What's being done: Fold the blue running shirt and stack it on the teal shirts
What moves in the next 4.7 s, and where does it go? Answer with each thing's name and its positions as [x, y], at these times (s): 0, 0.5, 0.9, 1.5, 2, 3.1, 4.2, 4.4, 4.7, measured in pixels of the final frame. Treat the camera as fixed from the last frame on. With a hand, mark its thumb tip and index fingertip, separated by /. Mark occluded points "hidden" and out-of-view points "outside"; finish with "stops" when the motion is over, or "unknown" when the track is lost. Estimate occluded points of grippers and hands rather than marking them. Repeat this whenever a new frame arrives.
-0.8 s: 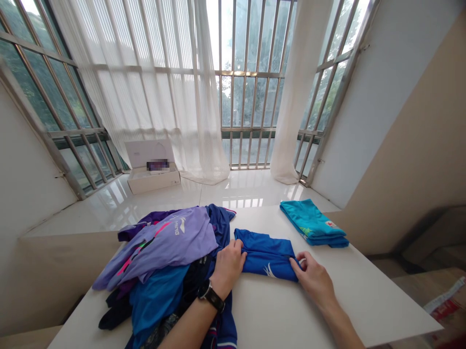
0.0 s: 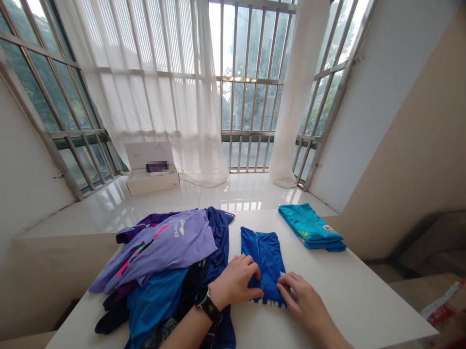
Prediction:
blue running shirt: [265, 266] [268, 272] [267, 272] [269, 279] [269, 280] [267, 278] [262, 261] stops
left hand: [263, 296]/[258, 279] [240, 252]/[240, 256] [247, 276]/[245, 270] [247, 286]/[252, 268] [250, 282]/[244, 284] [253, 304]/[253, 292] [239, 258]/[244, 238] [239, 258]/[246, 242] [240, 259]/[245, 246]
right hand: [280, 281]/[279, 286] [256, 300]/[249, 289] [277, 284]/[273, 273] [286, 288]/[285, 289] [287, 288]/[293, 297] [289, 283]/[291, 284] [273, 255]/[269, 250] [274, 255]/[270, 251] [276, 255]/[270, 246]

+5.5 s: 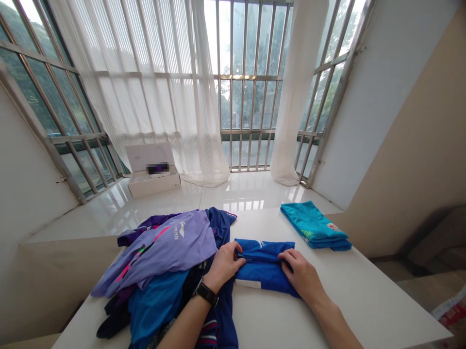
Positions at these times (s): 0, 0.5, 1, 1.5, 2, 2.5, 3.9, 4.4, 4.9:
left hand: [243, 260]/[242, 254] [245, 260]/[255, 255] [246, 260]/[255, 257] [246, 258]/[240, 259] [249, 267]/[244, 264] [251, 268]/[253, 261] [249, 258]/[246, 267] [247, 259]/[241, 262] [249, 261]/[242, 258]
right hand: [285, 260]/[278, 260] [284, 261]/[281, 262] [259, 262]/[264, 244] [269, 262]/[278, 244] unknown

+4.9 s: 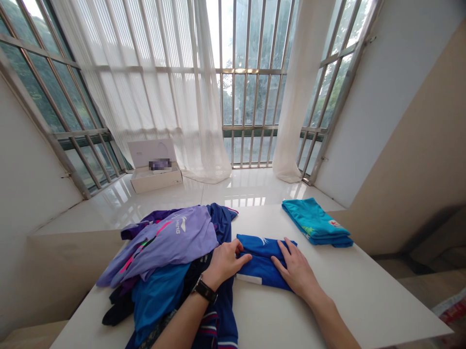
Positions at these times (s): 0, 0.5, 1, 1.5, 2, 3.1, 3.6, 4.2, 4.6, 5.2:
left hand: [249, 255]/[243, 252] [253, 266]/[253, 262] [245, 255]/[242, 254] [243, 254]/[238, 249] [240, 253]/[239, 250] [265, 271]/[260, 248] [270, 281]/[261, 250] [268, 280]/[260, 250] [281, 264]/[276, 244] [278, 270]/[276, 249]
right hand: [274, 256]/[278, 241] [262, 269]/[256, 250] [277, 262]/[282, 267] [281, 256]/[284, 264] [286, 253]/[289, 256] [274, 258]/[279, 242] [264, 252]/[264, 237] [284, 255]/[281, 239] [284, 256]/[281, 240] [284, 261]/[284, 246]

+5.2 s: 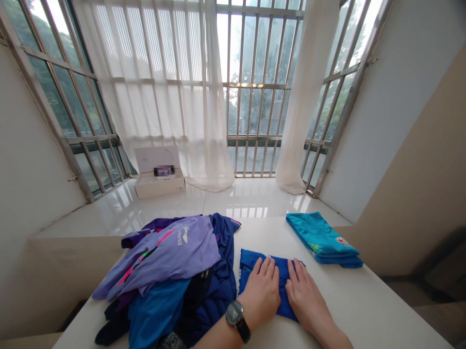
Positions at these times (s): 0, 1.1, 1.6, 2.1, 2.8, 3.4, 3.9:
blue running shirt: [273, 282] outside outside [291, 339] [310, 263] [326, 234] [325, 234]
left hand: [284, 290]/[281, 267] outside/[316, 337] [266, 294]/[287, 303] [250, 310]/[241, 274] [257, 285]/[271, 287] [251, 283]/[263, 284] [253, 287]/[265, 285]

